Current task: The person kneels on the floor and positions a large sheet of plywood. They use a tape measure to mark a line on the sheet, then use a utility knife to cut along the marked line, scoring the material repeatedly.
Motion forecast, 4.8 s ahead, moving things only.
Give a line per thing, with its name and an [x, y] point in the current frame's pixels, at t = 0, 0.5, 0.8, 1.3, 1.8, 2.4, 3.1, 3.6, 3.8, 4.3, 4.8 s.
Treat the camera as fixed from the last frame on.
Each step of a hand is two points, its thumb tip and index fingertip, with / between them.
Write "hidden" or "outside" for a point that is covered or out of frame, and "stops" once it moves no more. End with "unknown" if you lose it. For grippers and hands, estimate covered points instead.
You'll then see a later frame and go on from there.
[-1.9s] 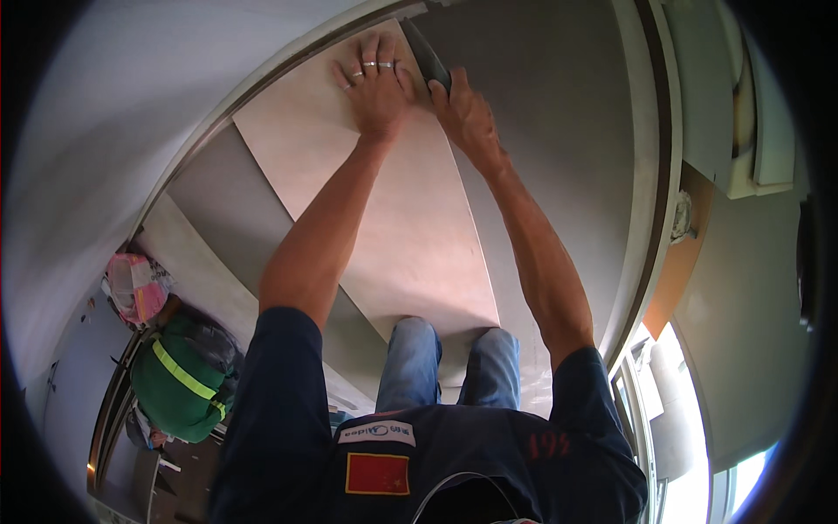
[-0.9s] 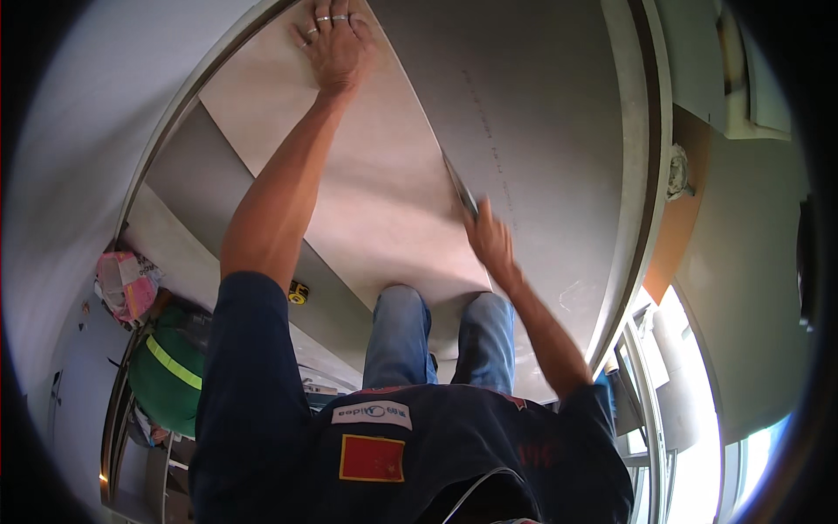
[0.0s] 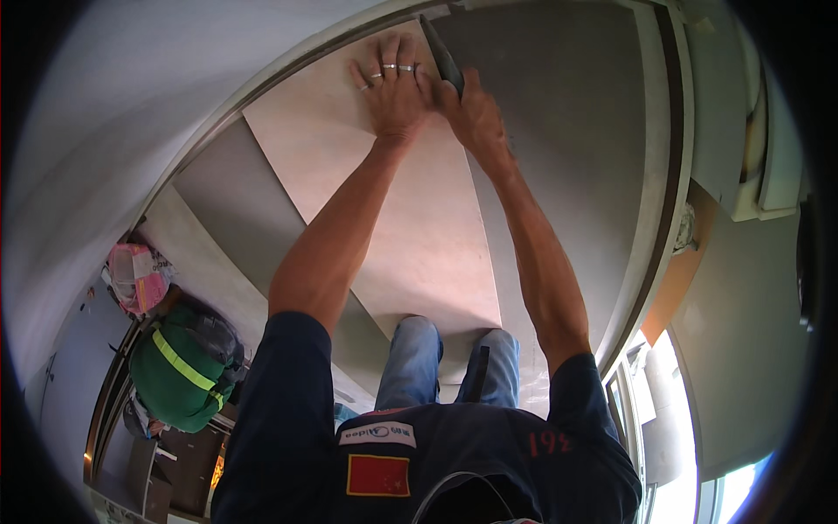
dark-handled utility knife: [444, 60] [441, 59] [442, 59] [441, 56] [504, 241] [705, 179] [558, 273] [499, 260] [491, 241] [500, 271] [491, 230]
large gray sheet: [576, 196] [576, 196] [576, 196] [576, 196] [576, 196] [582, 210] [558, 364] stops
left hand: [420, 69]/[411, 40] [419, 67]/[410, 38] [416, 64]/[408, 37] [418, 63]/[410, 37] [418, 63]/[408, 35] [417, 68]/[410, 39] [413, 58]/[401, 28] [453, 196]/[455, 173] [472, 236]/[470, 217] stops
right hand: [444, 84]/[461, 86] [434, 85]/[457, 82] [437, 84]/[458, 80] [435, 84]/[455, 68] [499, 246]/[510, 243] [674, 184]/[680, 183] [544, 277]/[547, 273] [496, 271]/[504, 266] [491, 253]/[499, 248] [500, 285]/[509, 280] [491, 246]/[503, 242]

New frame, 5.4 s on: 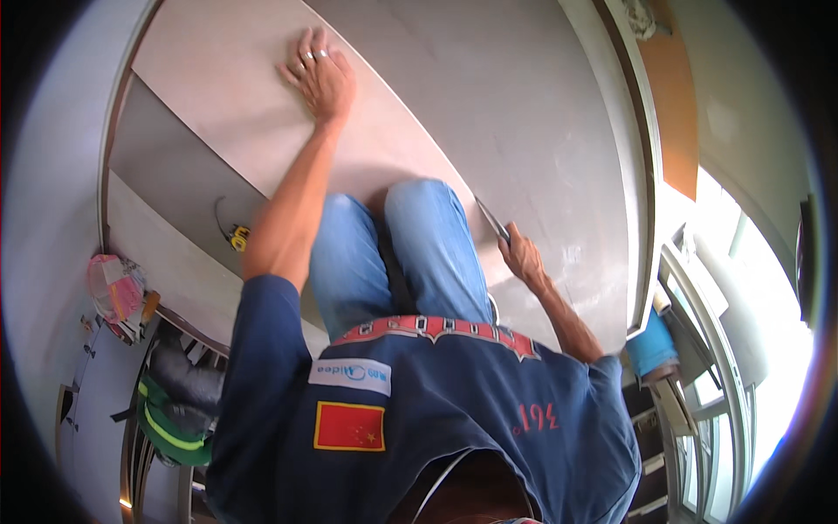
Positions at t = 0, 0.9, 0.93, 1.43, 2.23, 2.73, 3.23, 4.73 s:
dark-handled utility knife: [498, 227] [497, 223] [497, 223] [360, 41] [387, 58] [486, 201] [380, 46] [621, 26]
large gray sheet: [524, 131] [524, 131] [524, 131] [524, 131] [524, 131] [524, 131] [524, 131] [494, 56]
right hand: [500, 236]/[507, 233] [497, 231]/[505, 226] [500, 234]/[508, 230] [365, 52]/[381, 50] [391, 73]/[407, 71] [484, 209]/[494, 204] [383, 60]/[400, 58] [600, 30]/[605, 33]

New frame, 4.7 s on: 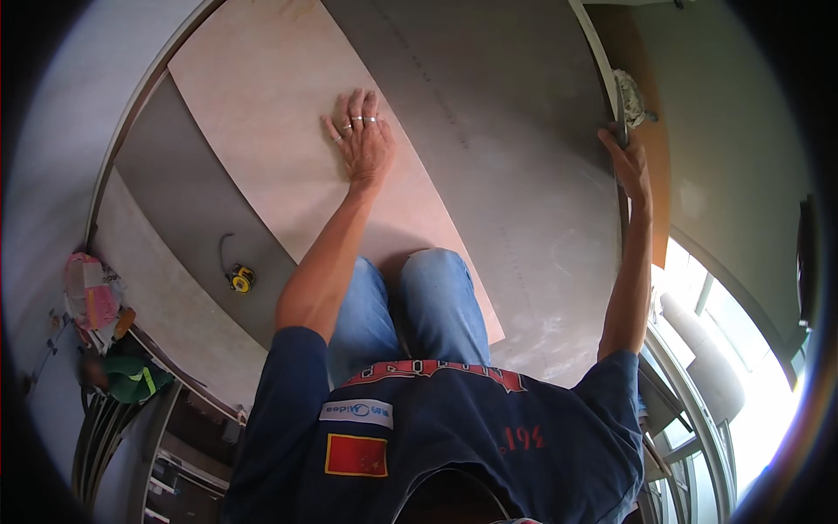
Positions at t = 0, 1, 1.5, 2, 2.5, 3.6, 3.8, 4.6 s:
dark-handled utility knife: [621, 127] [399, 113] [444, 205] [392, 107] [466, 234] [636, 155] [632, 150] [469, 317]
large gray sheet: [517, 151] [519, 159] [519, 159] [519, 159] [519, 159] [519, 165] [518, 167] [521, 232]
right hand: [603, 130]/[606, 132] [401, 126]/[414, 122] [450, 217]/[456, 208] [397, 123]/[407, 121] [471, 241]/[479, 230] [614, 156]/[619, 154] [614, 159]/[620, 158] [462, 319]/[465, 316]

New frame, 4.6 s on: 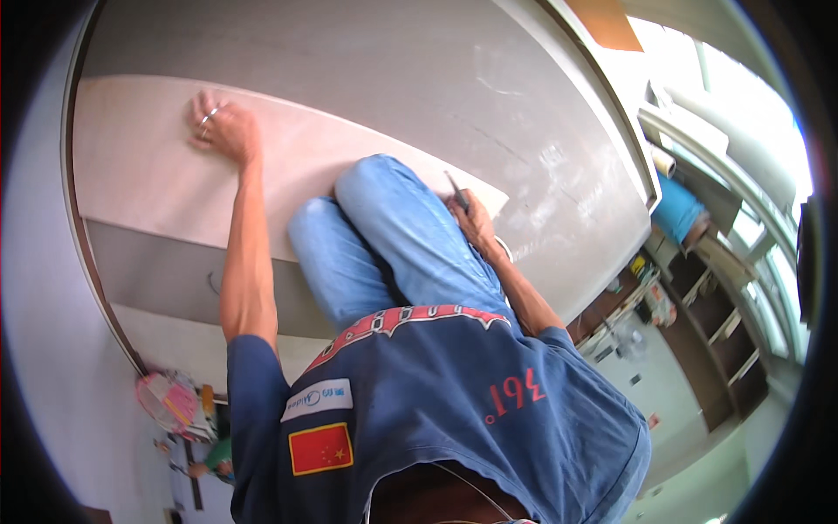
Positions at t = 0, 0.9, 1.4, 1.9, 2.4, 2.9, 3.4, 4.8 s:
dark-handled utility knife: [460, 198] [455, 169] [379, 128] [463, 169] [383, 124] [501, 184] [374, 122] [512, 183]
left hand: [227, 101]/[208, 90] [373, 173]/[311, 133] unknown
right hand: [453, 204]/[455, 199] [472, 191]/[471, 183] [396, 139]/[393, 126] [476, 177]/[470, 164] [395, 133]/[400, 122] [524, 204]/[524, 195] [392, 131]/[391, 120] [521, 193]/[523, 185]

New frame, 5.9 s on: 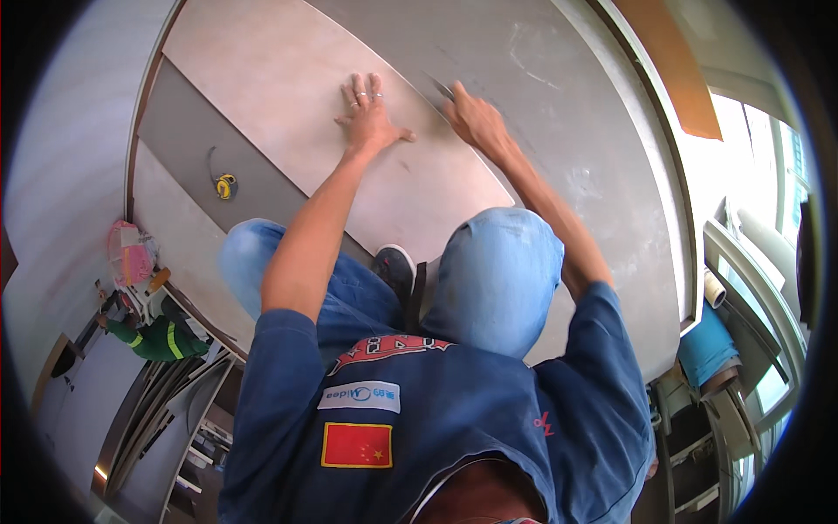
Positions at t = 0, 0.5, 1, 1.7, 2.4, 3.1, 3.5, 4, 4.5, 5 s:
dark-handled utility knife: [445, 90] [420, 75] [396, 61] [536, 188] [562, 194] [576, 51] outside outside [587, 7] [532, 157]
large gray sheet: [537, 98] [537, 98] [537, 98] [537, 98] [537, 98] [537, 98] [493, 59] [517, 63] [525, 82] [499, 95]
right hand: [449, 104]/[459, 100] [528, 219]/[534, 211] [406, 72]/[413, 68] [529, 213]/[532, 209] [547, 202]/[549, 200] [592, 22]/[587, 14] [570, 16]/[579, 22] [587, 12]/[599, 19] [575, 14]/[580, 13] [521, 173]/[527, 165]

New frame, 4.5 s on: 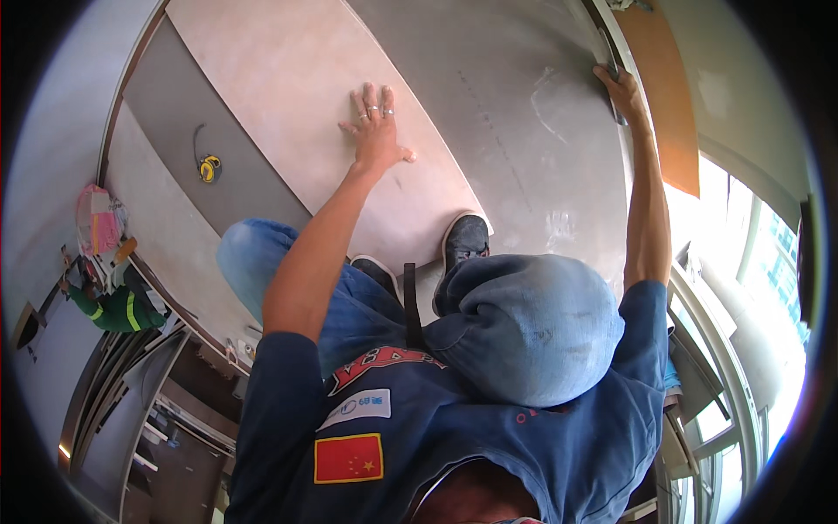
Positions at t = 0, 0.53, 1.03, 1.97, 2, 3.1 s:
dark-handled utility knife: [613, 71] [519, 195] [520, 239] outside outside outside
large gray sheet: [524, 111] [493, 113] stops
left hand: [410, 155]/[386, 89] [393, 150]/[373, 84] [383, 97]/[368, 70] [326, 56]/[304, 37] [328, 57]/[305, 37] [338, 61]/[320, 45]
right hand: [595, 67]/[600, 65] [503, 203]/[511, 195] [503, 237]/[509, 232] [487, 46]/[488, 25] [481, 38]/[481, 18] [609, 3]/[613, 2]

